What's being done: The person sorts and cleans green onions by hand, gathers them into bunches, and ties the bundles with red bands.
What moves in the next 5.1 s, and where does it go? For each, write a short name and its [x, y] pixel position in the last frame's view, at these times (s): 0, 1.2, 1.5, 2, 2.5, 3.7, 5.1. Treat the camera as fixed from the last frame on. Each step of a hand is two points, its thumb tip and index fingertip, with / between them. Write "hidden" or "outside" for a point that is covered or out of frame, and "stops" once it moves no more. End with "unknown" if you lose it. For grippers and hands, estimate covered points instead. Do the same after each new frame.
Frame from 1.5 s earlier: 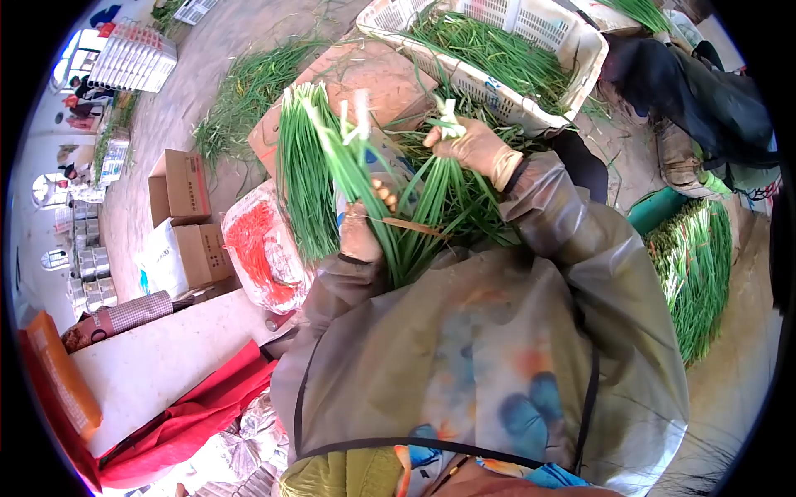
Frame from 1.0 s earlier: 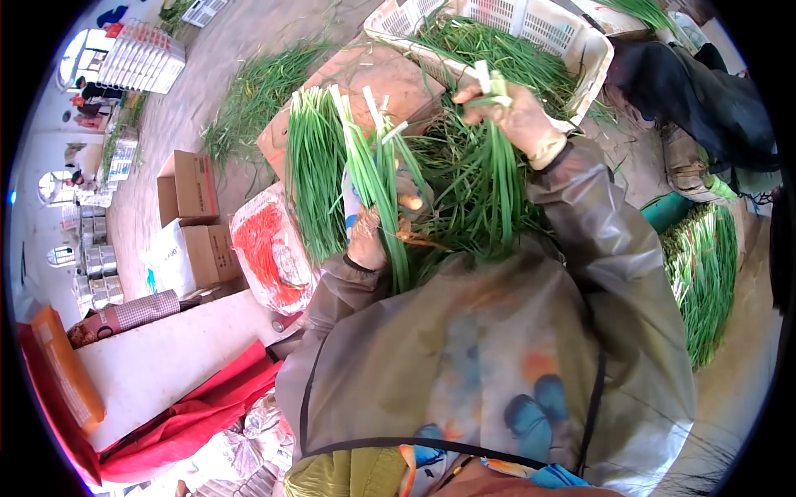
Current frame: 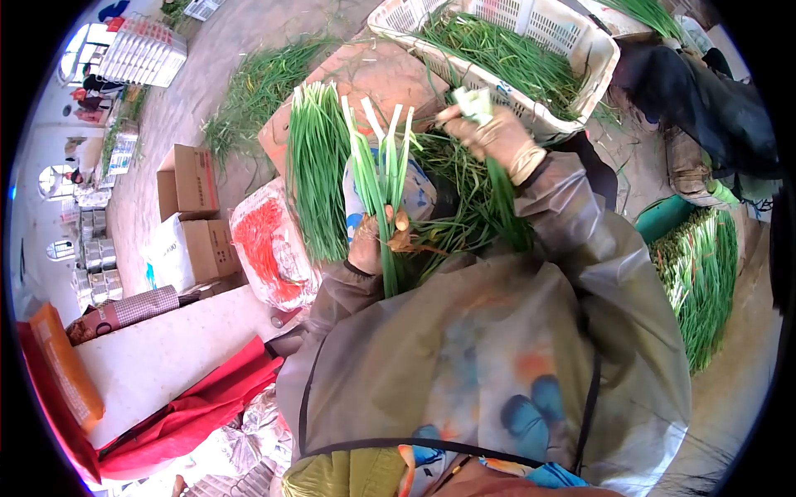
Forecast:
handful of green onions: [495, 168] [512, 142] [528, 134] [480, 171] [523, 157] [471, 173] [522, 176]
small bunch of green onions: [379, 193] [359, 206] [369, 189] [421, 188] [414, 189] [413, 160] [403, 169]
left hand: [381, 208]/[399, 227] [358, 220]/[374, 203] [378, 209]/[391, 185] [435, 220]/[425, 187] [419, 214]/[418, 194] [420, 177]/[420, 166] [407, 180]/[405, 174]
right hand: [449, 127]/[448, 124] [495, 70]/[491, 68] [500, 71]/[495, 73] [430, 135]/[434, 130] [524, 93]/[520, 97] [441, 120]/[435, 111] [506, 112]/[502, 100]

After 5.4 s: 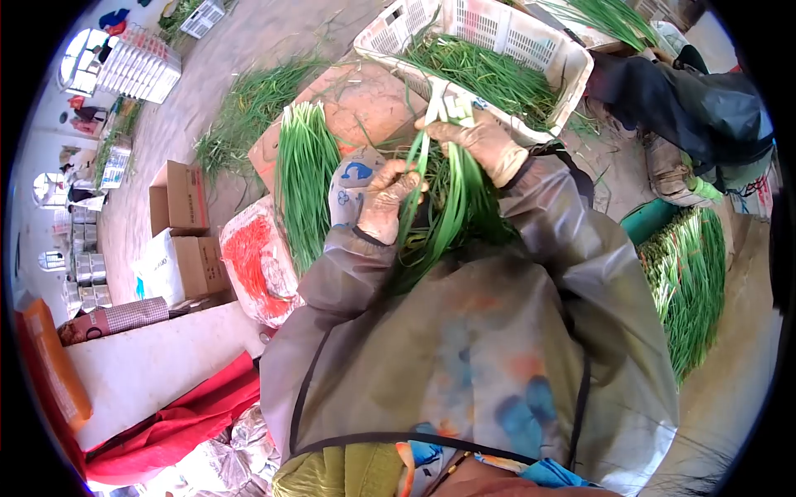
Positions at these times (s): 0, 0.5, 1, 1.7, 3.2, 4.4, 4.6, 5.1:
large bundle of green onions: [306, 176] [306, 176] [306, 176] [306, 176] [306, 176] [312, 164] [314, 170] [319, 161]
handful of green onions: [460, 180] [554, 76] [515, 77] [427, 195] [354, 132] hidden hidden hidden
left hand: [415, 176]/[416, 170] [454, 196]/[445, 169] [405, 133]/[401, 82] [441, 157]/[456, 135] [448, 186]/[455, 181] [292, 146]/[281, 141] [302, 148]/[288, 148] [296, 145]/[287, 156]
right hand: [430, 132]/[430, 125] outside outside [424, 94]/[415, 52] [490, 138]/[487, 127] [302, 163]/[321, 146] [295, 167]/[311, 151] [316, 122]/[319, 124]

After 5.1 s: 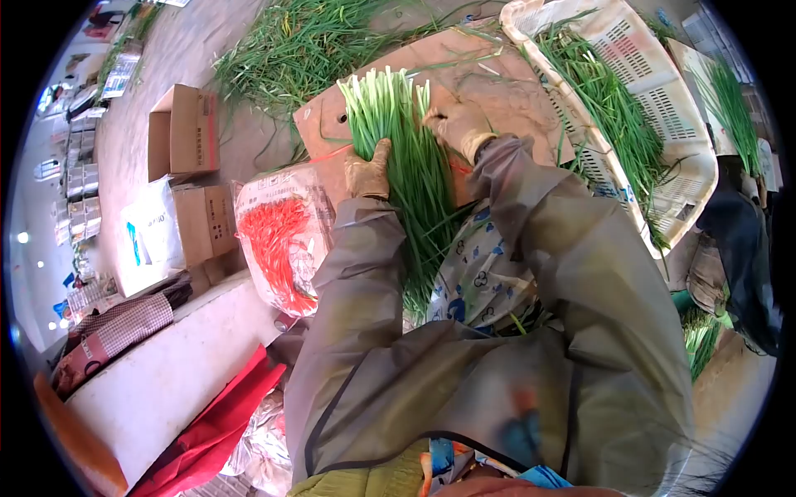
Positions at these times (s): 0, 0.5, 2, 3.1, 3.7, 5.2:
left hand: [386, 142]/[362, 145] [375, 143]/[354, 148] [378, 141]/[355, 148] [399, 162]/[345, 139] [398, 161]/[342, 138] [394, 162]/[348, 139]
right hand: [429, 120]/[430, 121] [406, 101]/[405, 93] [564, 158]/[559, 153] [416, 129]/[419, 125] [484, 198]/[495, 198] [438, 166]/[447, 155]

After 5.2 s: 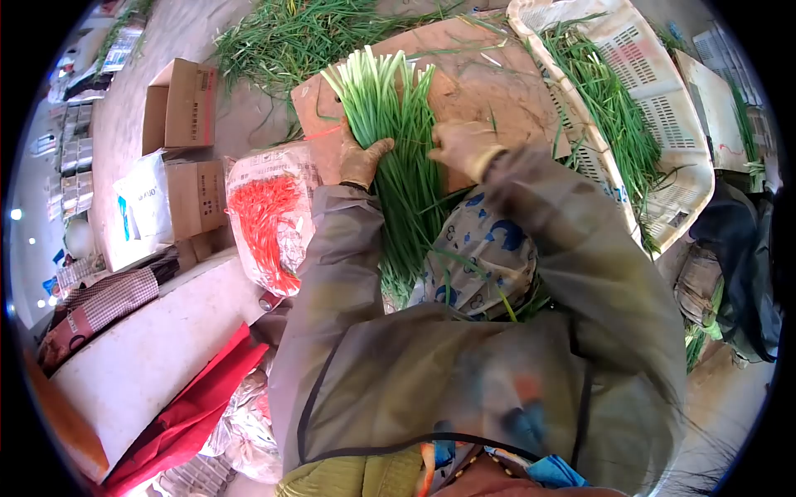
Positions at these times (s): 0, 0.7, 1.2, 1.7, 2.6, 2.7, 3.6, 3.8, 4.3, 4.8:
large bundle of green onions: [400, 155] [404, 155] [403, 150] [409, 150] [410, 142] [410, 142] [401, 136] [398, 134] [390, 122] [376, 163]
red tie band: [323, 132] [323, 132] [438, 104] [443, 94] [449, 125] [443, 128] [417, 97] [420, 90] [413, 89] [404, 93]
left hand: [388, 143]/[344, 119] [391, 143]/[348, 119] [392, 145]/[344, 120] [405, 138]/[339, 117] [406, 142]/[340, 119] [406, 142]/[341, 119] [420, 138]/[341, 115] [416, 140]/[343, 115] [412, 141]/[348, 114] [324, 141]/[315, 132]
right hand: [433, 150]/[442, 139] [486, 142]/[484, 139] [447, 90]/[446, 89] [461, 136]/[468, 133] [440, 116]/[441, 115] [438, 113]/[437, 111] [416, 108]/[424, 102] [414, 104]/[421, 98] [404, 100]/[419, 101] [397, 100]/[405, 99]

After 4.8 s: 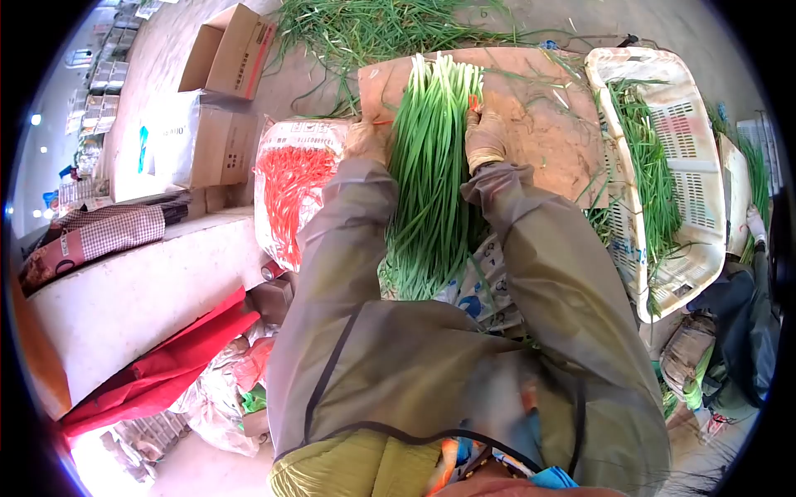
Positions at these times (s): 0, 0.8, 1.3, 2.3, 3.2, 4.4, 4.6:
large bundle of green onions: [432, 168] [432, 168] [432, 168] [441, 181] stops
red tie band: [473, 106] [478, 115] [451, 120] [463, 137] [463, 115] stops
left hand: [383, 128]/[375, 117] [362, 129]/[359, 128] [453, 126]/[458, 121] [454, 129]/[457, 127] [454, 123]/[456, 93] stops
right hand: [468, 111]/[475, 112] [478, 121]/[486, 123] [473, 119]/[479, 120] [454, 129]/[456, 128] [458, 119]/[462, 121] stops

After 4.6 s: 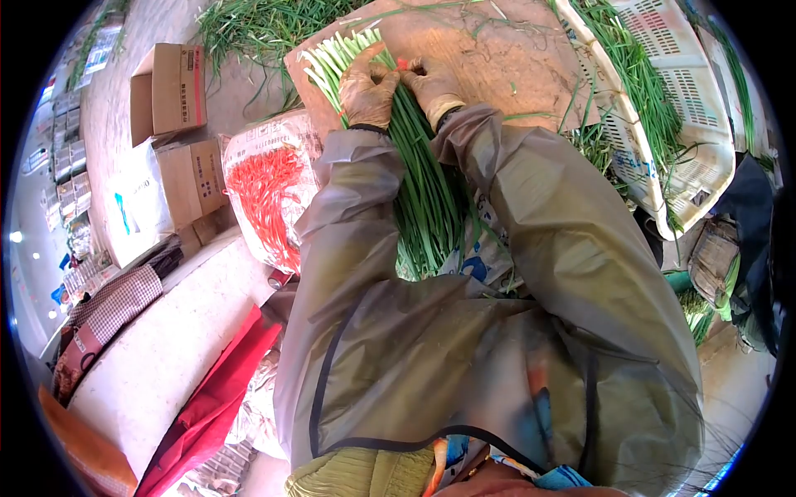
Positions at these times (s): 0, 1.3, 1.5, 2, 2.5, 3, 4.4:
large bundle of green onions: [408, 147] [403, 147] [409, 146] [177, 399] hidden outside [472, 141]
red tie band: [402, 65] [410, 81] [410, 81] [266, 117] [357, 106] [347, 150] [484, 90]
left hand: [394, 75]/[382, 49] [401, 89]/[361, 80] [414, 115]/[387, 85] [289, 178]/[282, 107] [397, 63]/outside [402, 112]/[446, 43] [302, 175]/[268, 146]
right hand: [400, 71]/[405, 69] [397, 17]/[397, 23] [444, 74]/[460, 91] [417, 195]/[414, 94] unknown

